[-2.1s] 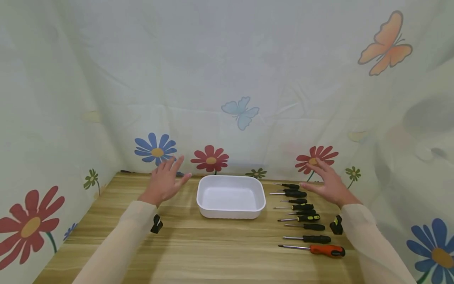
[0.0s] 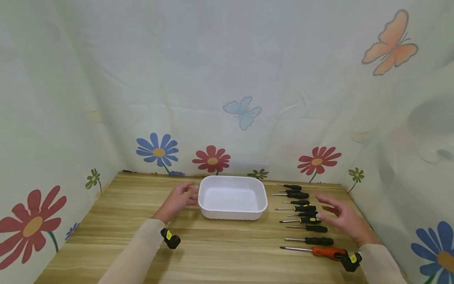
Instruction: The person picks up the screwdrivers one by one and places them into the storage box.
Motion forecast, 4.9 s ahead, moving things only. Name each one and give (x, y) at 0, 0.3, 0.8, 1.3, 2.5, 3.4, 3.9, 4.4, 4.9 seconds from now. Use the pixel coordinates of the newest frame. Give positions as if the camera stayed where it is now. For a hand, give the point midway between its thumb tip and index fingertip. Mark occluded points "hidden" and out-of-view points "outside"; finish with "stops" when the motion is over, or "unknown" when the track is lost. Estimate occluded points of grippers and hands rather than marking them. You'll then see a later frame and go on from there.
right hand: (308, 202) (311, 205) (314, 214) (315, 218) (325, 229) (324, 240) (325, 243) (324, 247) (323, 249)

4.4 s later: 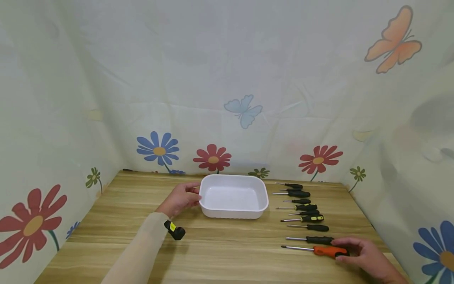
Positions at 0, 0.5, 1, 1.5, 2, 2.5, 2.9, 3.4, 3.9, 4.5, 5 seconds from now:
orange-handled screwdriver: (319, 250) (319, 251) (319, 251) (317, 248) (311, 240) (304, 232) (300, 221) (296, 211) (290, 201) (281, 191) (273, 186)
right hand: (325, 246) (324, 248) (325, 249) (324, 245) (318, 238) (311, 229) (308, 220) (304, 209) (298, 200) (289, 191) (281, 185)

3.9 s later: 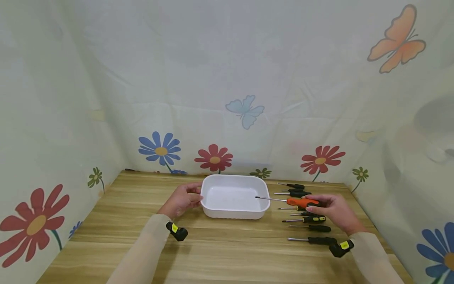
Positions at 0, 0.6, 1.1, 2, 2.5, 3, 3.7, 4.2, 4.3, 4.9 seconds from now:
orange-handled screwdriver: (292, 201) (283, 192) (275, 186) (261, 182) (253, 181) (248, 182) (242, 183) (240, 183) stops
right hand: (299, 201) (291, 191) (283, 186) (268, 181) (259, 180) (254, 179) (247, 180) (244, 181) stops

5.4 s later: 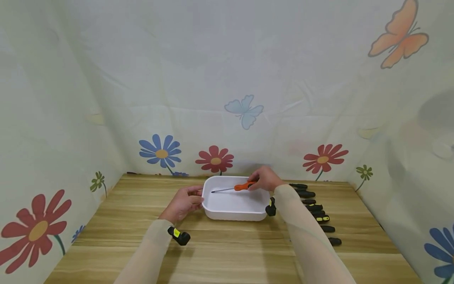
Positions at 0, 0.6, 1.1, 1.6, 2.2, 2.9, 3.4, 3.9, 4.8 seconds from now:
right hand: (243, 185) (243, 189) (243, 190) (244, 193) (243, 192) (245, 188) (246, 182) (246, 182) (268, 187)

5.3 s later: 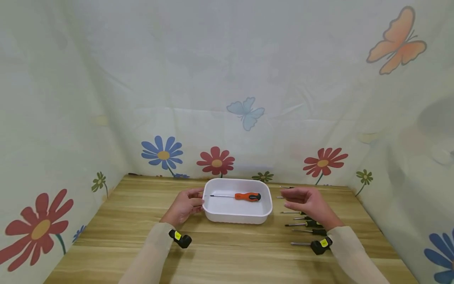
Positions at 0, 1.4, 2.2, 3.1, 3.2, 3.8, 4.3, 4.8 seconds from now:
right hand: (278, 197) (309, 221) (319, 234) (318, 240) (318, 241) (318, 243) (318, 243) (315, 239)

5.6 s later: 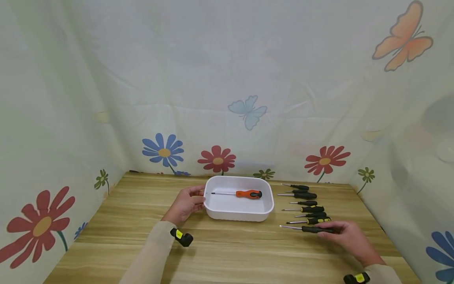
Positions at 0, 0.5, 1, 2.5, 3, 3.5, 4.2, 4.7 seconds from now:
black-handled screwdriver with a thick shaft: (306, 229) (301, 224) (298, 216) (281, 197) (272, 195) (265, 193) (256, 193) (251, 193)
right hand: (310, 227) (306, 221) (304, 213) (286, 195) (276, 192) (270, 191) (260, 191) (254, 191)

